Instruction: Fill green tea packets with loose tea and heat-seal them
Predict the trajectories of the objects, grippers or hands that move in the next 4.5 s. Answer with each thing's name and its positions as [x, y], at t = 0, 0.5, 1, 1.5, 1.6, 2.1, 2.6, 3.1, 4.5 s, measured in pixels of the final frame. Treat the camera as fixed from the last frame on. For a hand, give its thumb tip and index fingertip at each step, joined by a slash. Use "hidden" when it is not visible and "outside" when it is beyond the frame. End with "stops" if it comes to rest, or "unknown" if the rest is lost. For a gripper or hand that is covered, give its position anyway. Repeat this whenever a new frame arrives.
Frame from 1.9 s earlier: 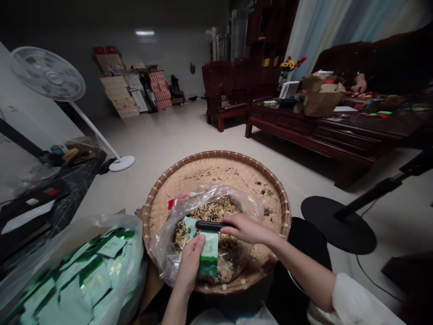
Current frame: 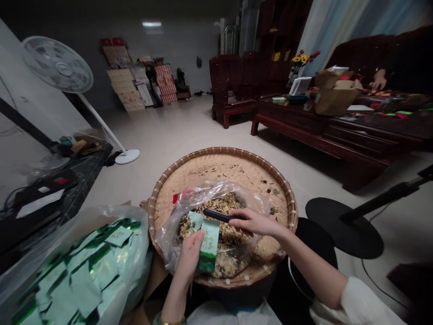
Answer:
black handheld heat sealer: [223, 218] [230, 208] [233, 213] stops
green tea packet: [208, 246] [205, 245] [216, 254] [127, 239] [110, 247] hidden hidden hidden hidden
green tea packet: [195, 220] [195, 220] [195, 220] [195, 220] [195, 220] [188, 233] [193, 229] [193, 230] [209, 233]
left hand: [206, 231]/[210, 243] [204, 231]/[206, 243] [215, 235]/[213, 250] [133, 243]/[147, 224] [119, 248]/[138, 224] [184, 228]/[186, 219] [189, 234]/[191, 223] [197, 234]/[196, 228] [204, 231]/[205, 232]
right hand: [226, 225]/[228, 230] [231, 213]/[235, 216] [207, 227]/[215, 231] [221, 205]/[220, 221] [216, 211]/[217, 224] [196, 225]/[191, 218] [202, 223]/[196, 223] [200, 228]/[193, 225] [212, 225]/[214, 230]

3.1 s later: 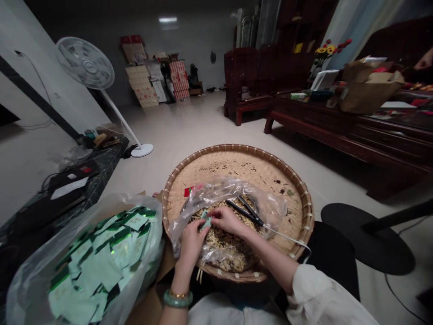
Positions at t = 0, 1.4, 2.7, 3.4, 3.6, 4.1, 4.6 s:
green tea packet: [206, 223] [224, 227] [230, 235] [197, 207] [194, 210] [199, 212] [215, 229]
left hand: [209, 227]/[208, 222] [216, 224]/[216, 226] [222, 241]/[227, 222] [201, 210]/[194, 200] [197, 211]/[192, 204] [204, 214]/[198, 205] [218, 232]/[216, 221]
right hand: [212, 222]/[205, 218] [225, 220]/[226, 225] [233, 231]/[227, 236] [205, 210]/[198, 205] [201, 214]/[194, 205] [223, 214]/[215, 205] [231, 222]/[224, 221]

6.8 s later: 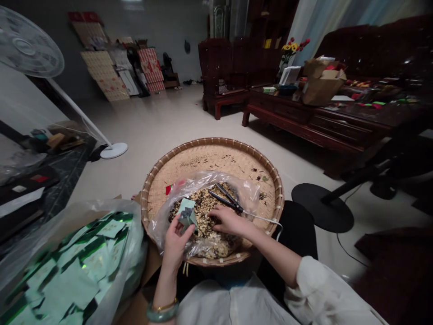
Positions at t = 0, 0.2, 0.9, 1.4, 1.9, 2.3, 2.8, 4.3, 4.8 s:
green tea packet: [187, 219] [188, 219] [187, 219] [189, 217] [205, 218] [207, 217] [206, 215] [197, 222] [199, 226]
left hand: [193, 224]/[185, 213] [193, 224]/[186, 213] [192, 223]/[184, 212] [197, 222]/[188, 211] [209, 223]/[202, 209] [210, 222]/[205, 208] [210, 219]/[204, 206] [205, 225]/[196, 209] [207, 227]/[207, 218]
right hand: [216, 226]/[208, 216] [222, 211]/[212, 210] [205, 229]/[199, 220] [216, 198]/[214, 197] [222, 195]/[223, 194] [226, 187]/[225, 186] [222, 182]/[213, 185] [206, 224]/[203, 223] [212, 224]/[206, 227]

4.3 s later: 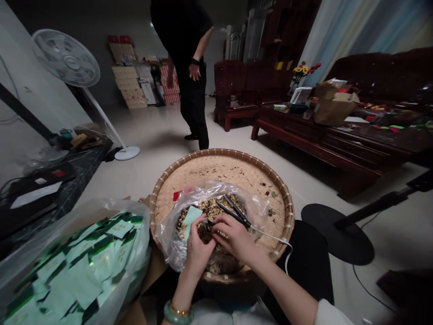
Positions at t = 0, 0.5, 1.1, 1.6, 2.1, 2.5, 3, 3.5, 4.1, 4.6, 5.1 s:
black handheld heat sealer: [233, 211] [233, 211] [233, 211] [233, 211] [232, 206] [232, 213] [226, 219] [227, 216] [223, 218] stops
green tea packet: [205, 231] [207, 235] [216, 240] [217, 243] [216, 235] [212, 236] [216, 242] [213, 239] stops
left hand: [212, 235]/[204, 218] [214, 238]/[215, 228] [215, 225]/[216, 226] [219, 228]/[218, 226] [221, 233]/[217, 224] [218, 233]/[214, 223] [218, 229]/[220, 228] [213, 226]/[216, 229] [212, 225]/[213, 232] stops
right hand: [215, 234]/[212, 233] [222, 235]/[216, 237] [221, 221]/[218, 211] [217, 225]/[222, 231] [233, 215]/[230, 202] [231, 214]/[226, 212] [224, 225]/[218, 220] [227, 224]/[223, 217] [224, 224]/[221, 223] stops

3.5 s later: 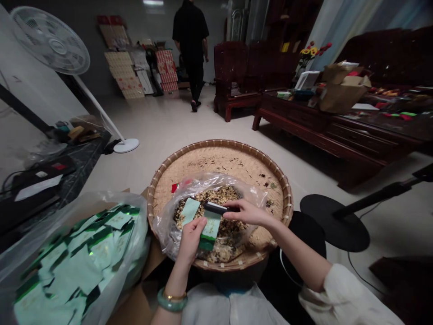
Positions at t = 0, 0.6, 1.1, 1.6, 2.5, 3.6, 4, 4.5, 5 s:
black handheld heat sealer: [222, 209] [218, 211] [219, 209] [218, 209] [230, 199] [233, 206] stops
left hand: [209, 218]/[212, 221] [207, 218]/[209, 224] [206, 219]/[209, 227] [207, 218]/[209, 226] [203, 220]/[204, 230] [166, 217]/[166, 206] [191, 219]/[188, 208] [194, 218]/[197, 214] [181, 214]/[184, 209]
right hand: [223, 216]/[219, 209] [219, 216]/[218, 215] [219, 215]/[217, 214] [218, 214]/[219, 217] [229, 205]/[232, 200] [195, 213]/[196, 204] [197, 209]/[194, 208] [196, 204]/[203, 209] [199, 209]/[200, 195]

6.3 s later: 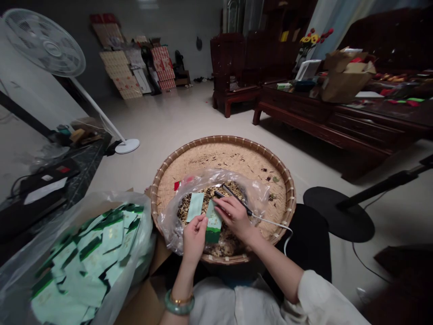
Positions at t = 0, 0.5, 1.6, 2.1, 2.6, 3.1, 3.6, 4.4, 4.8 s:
green tea packet: [213, 223] [213, 223] [213, 216] [208, 213] [212, 216] [211, 219] [216, 219] [207, 221] [201, 223]
left hand: [209, 218]/[209, 219] [210, 218]/[211, 218] [208, 219]/[206, 216] [199, 212]/[198, 211] [203, 214]/[203, 212] [196, 214]/[196, 205] [212, 228]/[216, 208] [206, 226]/[206, 212] [202, 227]/[199, 215]
right hand: [219, 208]/[212, 198] [218, 209]/[213, 204] [223, 204]/[220, 205] [220, 212]/[221, 214] [218, 216]/[215, 212] [215, 215]/[210, 219] [216, 216]/[212, 222] [216, 205]/[211, 204] unknown

